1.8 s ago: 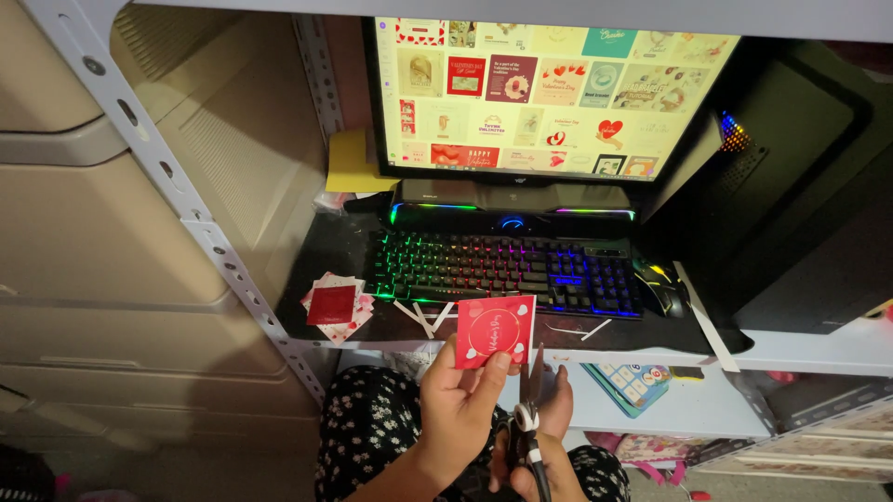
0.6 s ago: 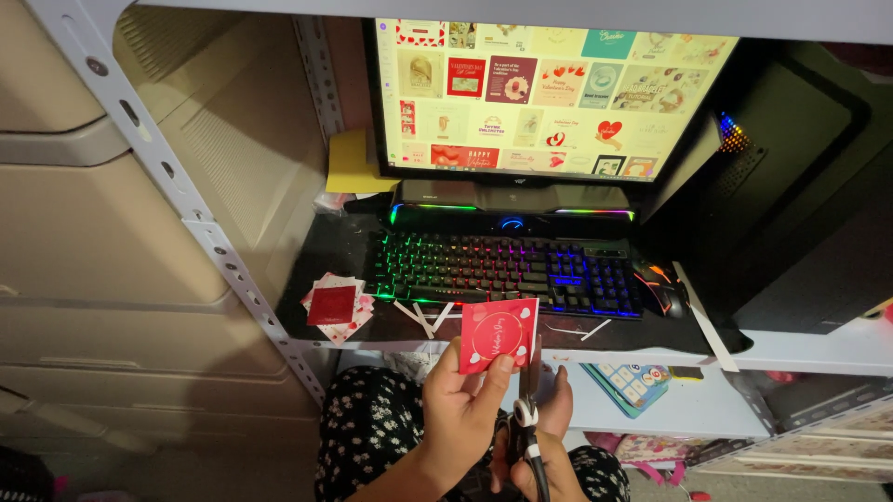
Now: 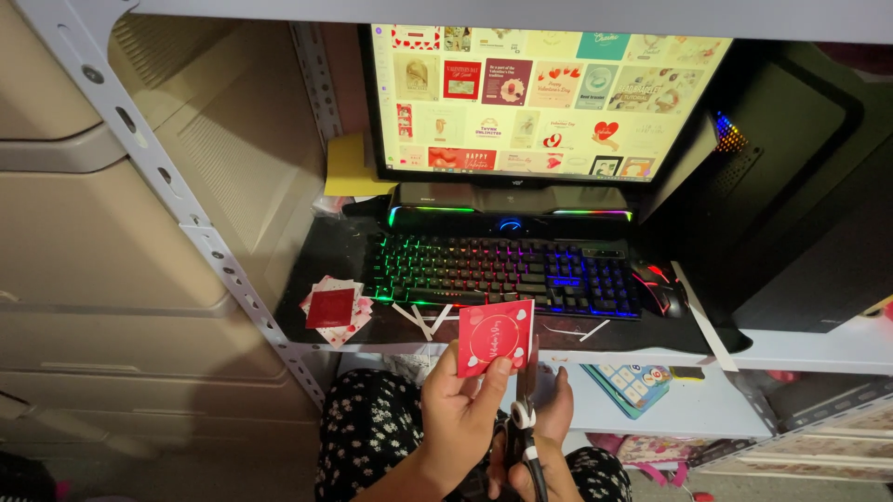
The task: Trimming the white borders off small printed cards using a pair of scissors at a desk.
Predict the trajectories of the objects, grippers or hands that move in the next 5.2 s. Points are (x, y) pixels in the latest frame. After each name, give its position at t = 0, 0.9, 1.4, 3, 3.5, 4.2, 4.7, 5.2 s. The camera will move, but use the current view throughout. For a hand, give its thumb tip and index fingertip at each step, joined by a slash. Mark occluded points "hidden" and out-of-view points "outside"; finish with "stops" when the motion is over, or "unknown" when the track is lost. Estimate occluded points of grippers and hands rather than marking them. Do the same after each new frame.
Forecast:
red Valentine card with white circle and hearts: (495, 337) (491, 342) (489, 341) (501, 354) (506, 361) (491, 342) stops
left hand: (503, 365)/(502, 351) (494, 365)/(488, 334) (491, 363)/(486, 333) (505, 378)/(499, 347) (509, 385)/(504, 351) (498, 372)/(487, 338) stops
right hand: (563, 368)/(527, 349) (565, 371)/(543, 369) (565, 370)/(536, 367) unknown

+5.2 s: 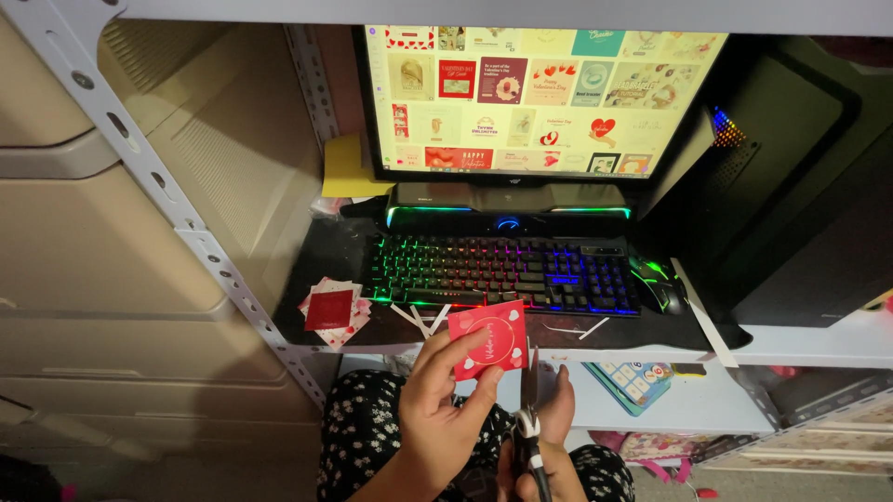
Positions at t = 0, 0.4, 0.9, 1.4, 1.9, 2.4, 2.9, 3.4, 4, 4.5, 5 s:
black and white scissors: (527, 423) (531, 420) (635, 359) (627, 361) (528, 414) stops
red Valentine card with white circle and hearts: (488, 339) (497, 347) (510, 386) (503, 348) (485, 332) stops
left hand: (496, 369)/(484, 334) (496, 374)/(495, 342) (487, 401)/(524, 378) (516, 375)/(515, 363) (501, 355)/(501, 342) (501, 354)/(500, 344) (501, 355)/(501, 341) (502, 356)/(501, 346) stops
right hand: (522, 467)/(501, 491) (522, 469)/(506, 491) (547, 387)/(554, 379) (538, 378)/(552, 373) (527, 462)/(495, 456) (525, 460)/(495, 463) (526, 462)/(496, 459) (525, 460)/(495, 460) (524, 461)/(496, 460) (522, 462)/(496, 460) (524, 462)/(492, 454)

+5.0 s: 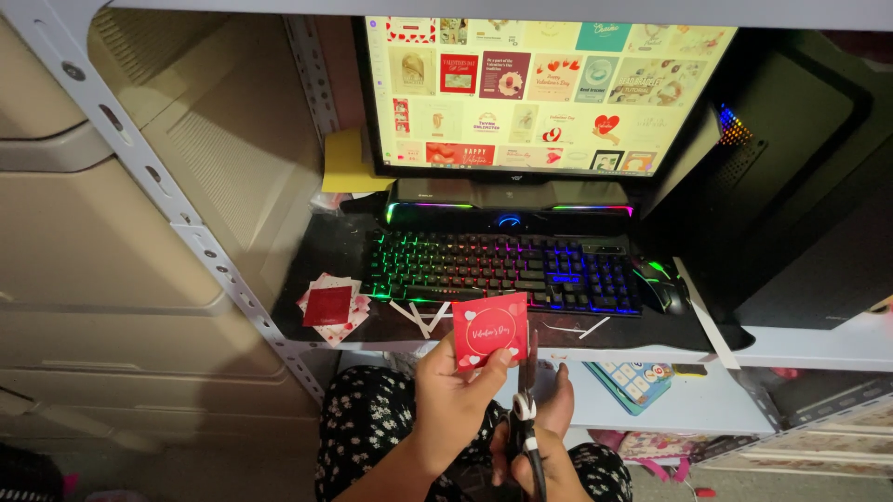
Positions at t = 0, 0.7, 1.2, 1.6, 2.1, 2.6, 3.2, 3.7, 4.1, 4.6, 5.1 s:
black and white scissors: (525, 409) (522, 405) (555, 395) (577, 398) (574, 401) (554, 402) (565, 414) (565, 400) (602, 361) (581, 377) (529, 435)
red Valentine card with white circle and hearts: (491, 330) (491, 330) (490, 343) (415, 327) (336, 289) (326, 312) stops
white Valentine card with red dotted heart: hidden hidden hidden hidden hidden hidden (478, 335) (453, 352) (513, 368) (495, 346) (491, 344)
left hand: (505, 354)/(501, 346) (506, 353)/(502, 345) (500, 365)/(496, 342) (426, 351)/(403, 295) (337, 314)/(333, 279) (456, 360)/(467, 327) (452, 326)/(464, 317) (419, 355)/(427, 358) (477, 380)/(481, 380) (500, 383)/(497, 347) (509, 376)/(494, 342)
right hand: (522, 458)/(491, 449) (510, 449)/(496, 460) (529, 440)/(570, 380) (552, 429)/(547, 437) (551, 428)/(547, 436) (533, 436)/(537, 443) (543, 451)/(550, 462) (541, 438)/(543, 439) (530, 401)/(533, 402) (547, 425)/(529, 410) (531, 495)/(500, 465)

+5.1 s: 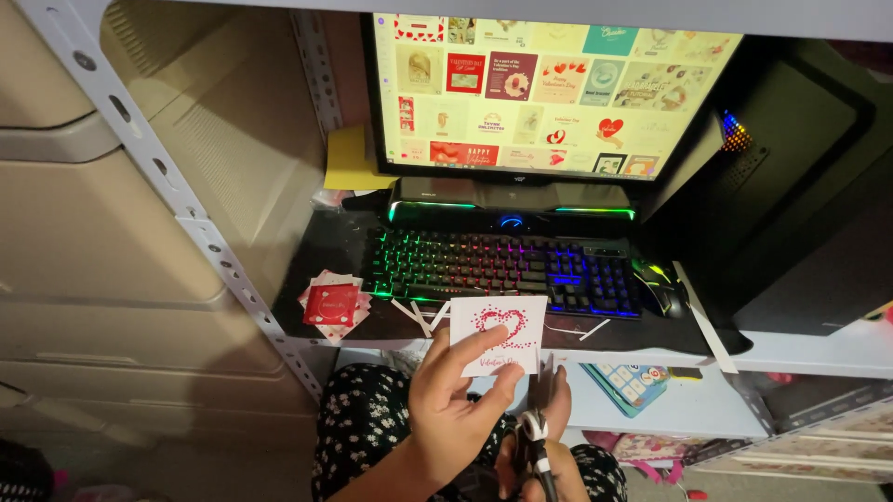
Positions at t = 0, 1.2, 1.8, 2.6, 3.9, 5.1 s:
right hand: (535, 482)/(503, 455) (530, 474)/(499, 452) (529, 475)/(496, 453) (526, 477)/(493, 460) (524, 477)/(494, 459) (519, 472)/(500, 493)

